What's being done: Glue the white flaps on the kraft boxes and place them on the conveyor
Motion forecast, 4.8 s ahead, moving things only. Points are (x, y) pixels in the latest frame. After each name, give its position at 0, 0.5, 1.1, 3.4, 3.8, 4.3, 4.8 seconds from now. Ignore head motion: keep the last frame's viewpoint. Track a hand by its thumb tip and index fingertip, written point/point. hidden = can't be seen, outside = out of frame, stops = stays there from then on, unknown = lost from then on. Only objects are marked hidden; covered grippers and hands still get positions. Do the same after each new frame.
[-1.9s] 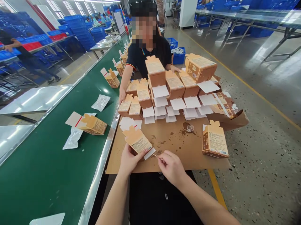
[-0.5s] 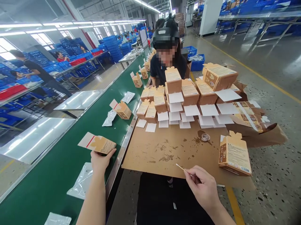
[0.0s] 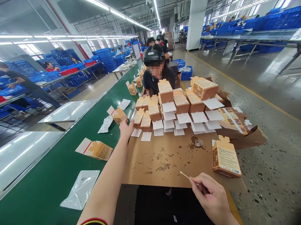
cotton swab: (185, 176) (201, 142) (165, 171) (187, 171) (175, 175) (167, 171) (181, 171)
kraft box with white flaps: (138, 117) (126, 138) (143, 152) (122, 114) stops
kraft box with white flaps: (146, 121) (146, 121) (146, 121) (146, 121) (144, 148) (151, 149) (155, 154)
left hand: (132, 120)/(130, 120) (124, 145)/(125, 145) (150, 161)/(144, 154) (143, 124)/(141, 127) (146, 159)/(141, 154) (157, 159)/(148, 153) (158, 163)/(147, 154)
right hand: (191, 178)/(190, 189) (204, 142)/(208, 149) (171, 171)/(170, 179) (194, 175)/(191, 183) (181, 178)/(178, 185) (170, 172)/(170, 184) (186, 175)/(184, 184)

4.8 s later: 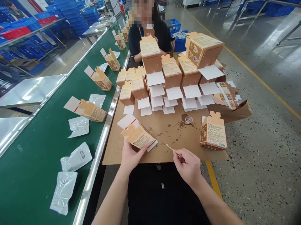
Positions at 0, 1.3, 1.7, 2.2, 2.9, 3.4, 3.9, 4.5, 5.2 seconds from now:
cotton swab: (170, 148) (173, 149) (198, 152) (194, 136) (189, 120) (175, 136) (158, 153) (172, 157) (176, 153)
kraft box with white flaps: (138, 136) (59, 150) (88, 95) stops
kraft box with white flaps: (127, 93) (127, 93) (127, 93) (124, 101) (121, 113) (132, 133) (134, 135) (143, 146) (55, 149)
left hand: (147, 142)/(135, 134) (98, 145)/(84, 148) (105, 145)/(94, 144) unknown
right hand: (174, 151)/(172, 158) (178, 150)/(179, 157) (202, 157)/(201, 160) unknown

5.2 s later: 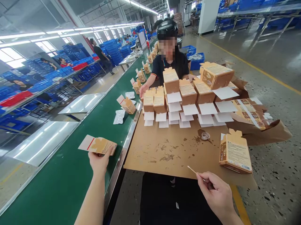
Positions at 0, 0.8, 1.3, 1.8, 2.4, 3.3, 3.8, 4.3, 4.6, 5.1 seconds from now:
cotton swab: (192, 170) (205, 170) (206, 137) (185, 156) (180, 162) (193, 166) (196, 166) (202, 168) (181, 168) (169, 167)
kraft box with white flaps: (101, 146) (125, 100) stops
kraft box with white flaps: (149, 101) (146, 100) (140, 137) (151, 142) (156, 149) (97, 146) (100, 133) stops
kraft box with white flaps: hidden hidden hidden hidden hidden (151, 101) (151, 101) (153, 121) (156, 139) (155, 140)
left hand: (115, 143)/(99, 146) (149, 102)/(145, 104) (143, 145)/(142, 138) (158, 151)/(151, 144) (162, 160)/(153, 149) (117, 148)/(101, 150) (120, 134)/(113, 133) unknown
right hand: (197, 173)/(198, 184) (213, 177)/(212, 185) (211, 137)/(212, 144) (193, 158)/(190, 164) (185, 165)/(183, 175) (197, 170)/(200, 179) (201, 172)/(203, 181) (208, 174)/(209, 184) (188, 171)/(188, 181) (175, 169)/(174, 180)

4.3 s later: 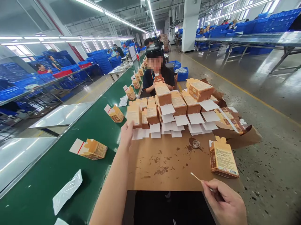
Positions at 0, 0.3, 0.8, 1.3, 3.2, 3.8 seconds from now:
cotton swab: (196, 178) (176, 180) (164, 181) (177, 179) (199, 175) (198, 143)
kraft box with white flaps: (146, 132) (149, 152) (149, 153) (154, 162) (116, 115) (116, 115)
right hand: (202, 184)/(204, 194) (183, 183)/(184, 195) (170, 182)/(169, 195) (183, 182)/(183, 195) (206, 181)/(205, 190) (200, 143)/(202, 149)

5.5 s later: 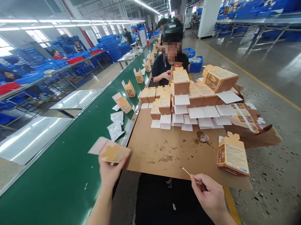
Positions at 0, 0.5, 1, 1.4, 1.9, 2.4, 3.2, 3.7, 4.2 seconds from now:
cotton swab: (187, 172) (191, 171) (195, 170) (193, 168) (172, 165) (187, 168) (185, 166) (194, 168) (199, 169)
kraft box with white flaps: (113, 152) (136, 88) stops
kraft box with white flaps: hidden hidden (154, 101) (143, 125) (155, 141) (163, 151) (137, 144) (104, 135) (104, 135)
kraft box with white flaps: (181, 81) (181, 81) (181, 81) (181, 81) (181, 81) (181, 81) (181, 81) (181, 81) (159, 85)
left hand: (127, 156)/(111, 154) (106, 152)/(84, 157) (153, 100)/(149, 103) (144, 129)/(143, 127) (160, 150)/(153, 144) (166, 160)/(155, 153) unknown

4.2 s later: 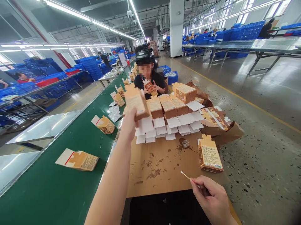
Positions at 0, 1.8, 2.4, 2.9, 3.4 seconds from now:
cotton swab: (186, 176) (173, 177) (186, 178) (186, 180) (183, 176)
kraft box with white flaps: (136, 103) (70, 182) (102, 126) stops
kraft box with white flaps: hidden hidden hidden (138, 118) (125, 148)
left hand: (137, 107)/(139, 107) (91, 183)/(58, 197) (108, 130)/(101, 131) (139, 118)/(136, 118) (127, 156)/(125, 150)
right hand: (191, 180)/(192, 191) (177, 178)/(181, 190) (190, 182)/(193, 193) (190, 185)/(192, 195) (187, 179)/(188, 190)

